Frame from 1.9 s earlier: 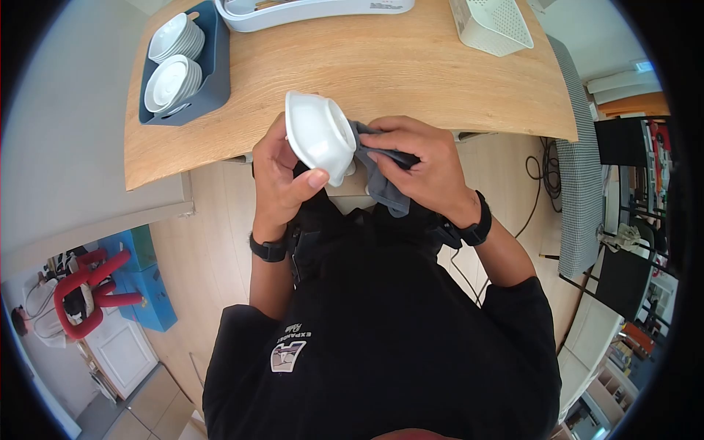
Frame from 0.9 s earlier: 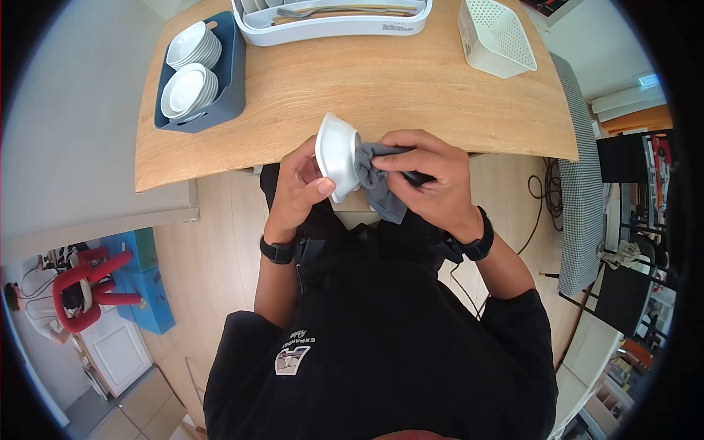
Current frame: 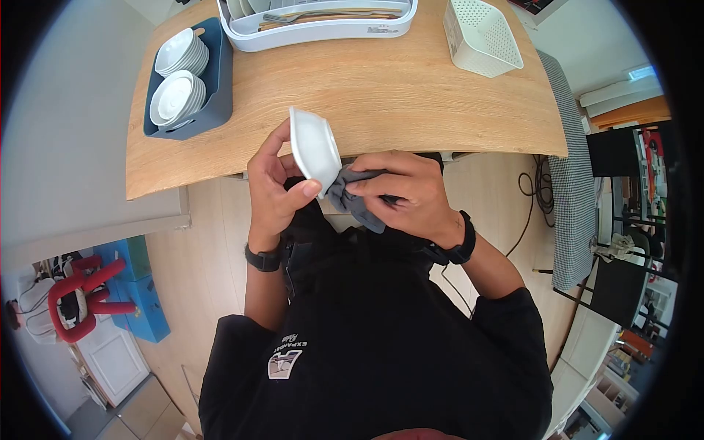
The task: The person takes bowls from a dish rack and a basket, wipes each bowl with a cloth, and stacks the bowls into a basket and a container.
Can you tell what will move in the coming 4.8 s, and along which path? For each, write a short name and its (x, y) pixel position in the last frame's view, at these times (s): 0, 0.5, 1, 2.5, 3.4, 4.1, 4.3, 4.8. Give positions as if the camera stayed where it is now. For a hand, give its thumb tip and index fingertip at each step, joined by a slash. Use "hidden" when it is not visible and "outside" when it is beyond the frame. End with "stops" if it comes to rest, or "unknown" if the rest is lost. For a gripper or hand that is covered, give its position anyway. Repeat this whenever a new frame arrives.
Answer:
small white bowl: (315, 150) (344, 175) (336, 165) (238, 150) (157, 74) (173, 44) (175, 40) (184, 37)
gray cloth: (355, 196) (373, 170) (383, 162) (521, 105) (529, 123) stops
left hand: (316, 181)/(301, 120) (341, 210)/(334, 142) (350, 199)/(318, 124) (262, 176)/(234, 183) (167, 84)/(140, 66) (186, 47)/(151, 51) (188, 44)/(152, 54) (198, 33)/(182, 28)
right hand: (369, 187)/(356, 186) (386, 160)/(372, 152) (395, 150)/(383, 139) (547, 99)/(556, 91) (509, 114)/(510, 103) stops

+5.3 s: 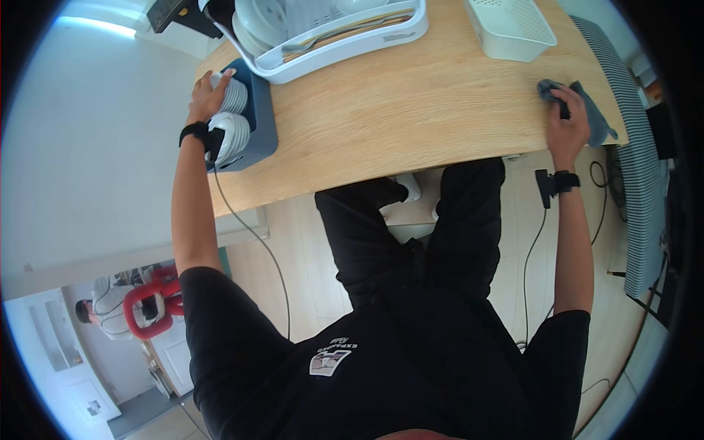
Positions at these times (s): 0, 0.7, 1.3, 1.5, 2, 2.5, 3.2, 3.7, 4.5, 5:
small white bowl: (219, 81) (209, 95) stops
small white bowl: hidden outside outside outside (372, 32) (344, 66) (337, 66) (337, 67) (305, 46) (321, 53)
gray cloth: (583, 110) (589, 113) (592, 114) (593, 115) (589, 113) (580, 110) (350, 43) (347, 48) (349, 75) (348, 83)
left hand: (229, 74)/(208, 71) (356, 0)/outside (390, 5)/outside outside (372, 29)/outside (330, 61)/(338, 33) (322, 73)/(332, 32) (331, 66)/(332, 36) (297, 59)/(280, 28) (326, 66)/(305, 30)

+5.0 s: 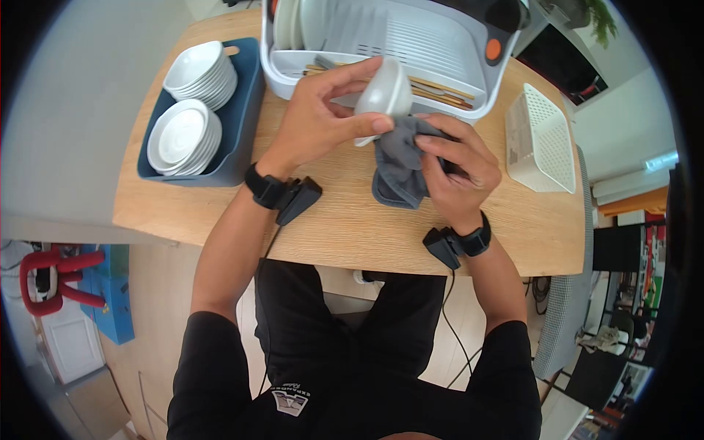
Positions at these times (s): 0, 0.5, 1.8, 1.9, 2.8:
small white bowl: (384, 99) (390, 119) (379, 105) (378, 99) (392, 133)
gray cloth: (403, 161) (427, 138) (425, 139) (424, 139) (421, 153)
left hand: (392, 124)/(380, 58) (376, 135)/(391, 78) (390, 144)/(367, 39) (386, 140)/(353, 33) (388, 128)/(394, 103)
right hand: (422, 146)/(417, 137) (445, 123)/(445, 107) (442, 115)/(449, 100) (442, 115)/(445, 102) (429, 129)/(425, 114)

